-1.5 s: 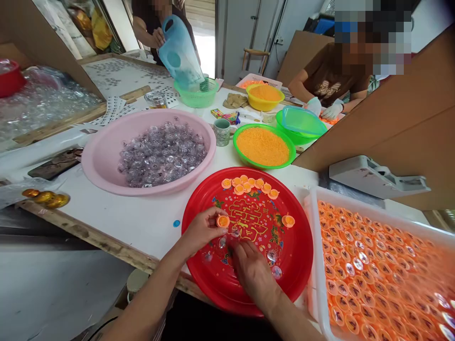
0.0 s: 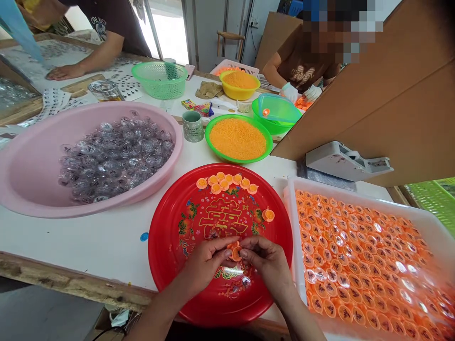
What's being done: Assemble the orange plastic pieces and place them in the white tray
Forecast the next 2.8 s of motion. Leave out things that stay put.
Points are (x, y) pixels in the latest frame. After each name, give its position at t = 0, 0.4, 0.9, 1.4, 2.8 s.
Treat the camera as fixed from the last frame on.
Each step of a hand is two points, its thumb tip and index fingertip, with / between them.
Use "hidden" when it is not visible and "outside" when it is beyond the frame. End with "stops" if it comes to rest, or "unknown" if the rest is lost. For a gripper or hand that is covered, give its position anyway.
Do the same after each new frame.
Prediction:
orange plastic cup: (235, 252) (237, 248) (234, 247) (235, 246) (253, 244)
clear plastic lid: (237, 250) (238, 246) (235, 244) (235, 242) (253, 239)
left hand: (236, 249)/(241, 238) (235, 247)/(242, 235) (241, 257)/(239, 238) (241, 254)/(240, 238) (252, 252)/(251, 238)
right hand: (240, 250)/(239, 247) (240, 247)/(241, 247) (241, 251)/(242, 253) (244, 251)/(242, 255) (259, 252)/(259, 247)

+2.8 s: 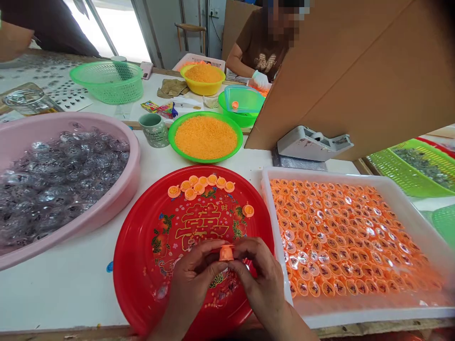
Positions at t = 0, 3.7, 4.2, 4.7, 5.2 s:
orange plastic cup: (191, 194) (189, 198) (173, 227) (182, 234) (193, 242)
left hand: (226, 262)/(224, 246) (189, 199)/(190, 192) (169, 236)/(167, 231) unknown
right hand: (234, 259)/(232, 255) (273, 221)/(266, 225) (165, 286)/(157, 294) unknown

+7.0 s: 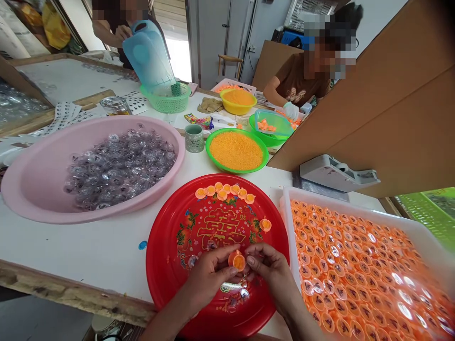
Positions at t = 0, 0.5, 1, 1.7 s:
orange plastic cup: (237, 261) (240, 260) (243, 259) (243, 252)
clear plastic lid: (245, 258) (241, 259) (244, 257) (242, 248)
left hand: (243, 269)/(244, 249) (240, 272)/(246, 246) (240, 270)/(249, 247) (242, 258)/(244, 242)
right hand: (246, 258)/(245, 257) (245, 262)/(243, 260) (245, 263)/(246, 263) (249, 259)/(254, 249)

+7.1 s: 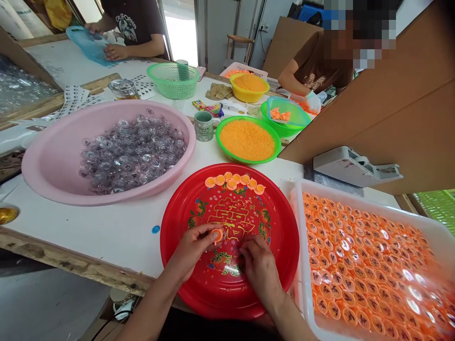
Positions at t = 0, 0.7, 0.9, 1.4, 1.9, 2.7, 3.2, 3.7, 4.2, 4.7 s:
orange plastic cup: (217, 235) (221, 236) (222, 237) (238, 242) (238, 237) (246, 245) (244, 246) (250, 246) (252, 242) (254, 241)
clear plastic lid: hidden hidden (239, 249) (249, 243) (252, 246) (254, 250) (253, 251) (253, 246) (253, 240) (257, 241)
left hand: (222, 231)/(223, 227) (228, 234)/(227, 230) (230, 234)/(229, 230) (247, 245)/(247, 240) (246, 244)/(245, 231) (252, 256)/(250, 243) (251, 250)/(246, 244) (250, 251)/(252, 248) (254, 248)/(252, 247) (249, 246)/(252, 238)
right hand: (246, 246)/(239, 253) (250, 254)/(239, 253) (245, 250)/(243, 255) (251, 243)/(250, 241) (255, 244)/(256, 243) (254, 252)/(255, 249) (255, 251)/(258, 248) (256, 247)/(259, 245) (260, 250)/(262, 247) (256, 249)/(258, 250)

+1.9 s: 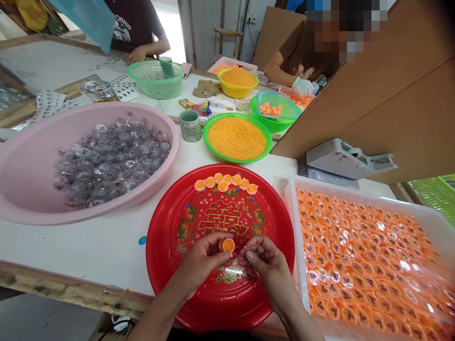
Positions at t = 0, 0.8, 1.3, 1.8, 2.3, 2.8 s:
orange plastic cup: (227, 245) (236, 254) (236, 253) (242, 253) (243, 249) (246, 249)
left hand: (236, 253)/(236, 237) (243, 265)/(242, 250) (243, 258)/(238, 251) (242, 258)/(245, 256) (245, 256)/(243, 254) (240, 254)/(243, 245)

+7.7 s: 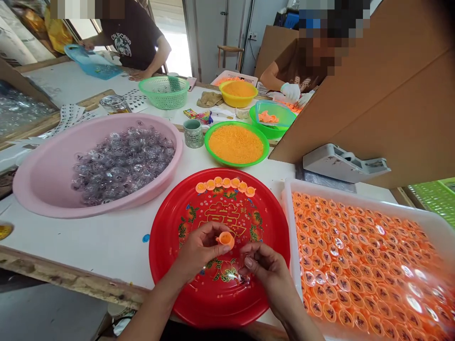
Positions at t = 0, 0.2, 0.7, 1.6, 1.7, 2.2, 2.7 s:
orange plastic cup: (226, 240) (224, 236) (227, 239) (238, 260) (238, 260) (239, 265) (242, 266)
left hand: (231, 244)/(228, 233) (229, 241)/(227, 228) (232, 243)/(230, 232) (242, 274)/(244, 258) (242, 274)/(245, 261) (239, 263)/(253, 257) (242, 262)/(246, 254)
right hand: (243, 259)/(243, 253) (250, 254)/(253, 250) (253, 251)/(252, 245) (242, 260)/(243, 259) (243, 260)/(242, 260) (242, 263)/(244, 263) (245, 262)/(243, 267)

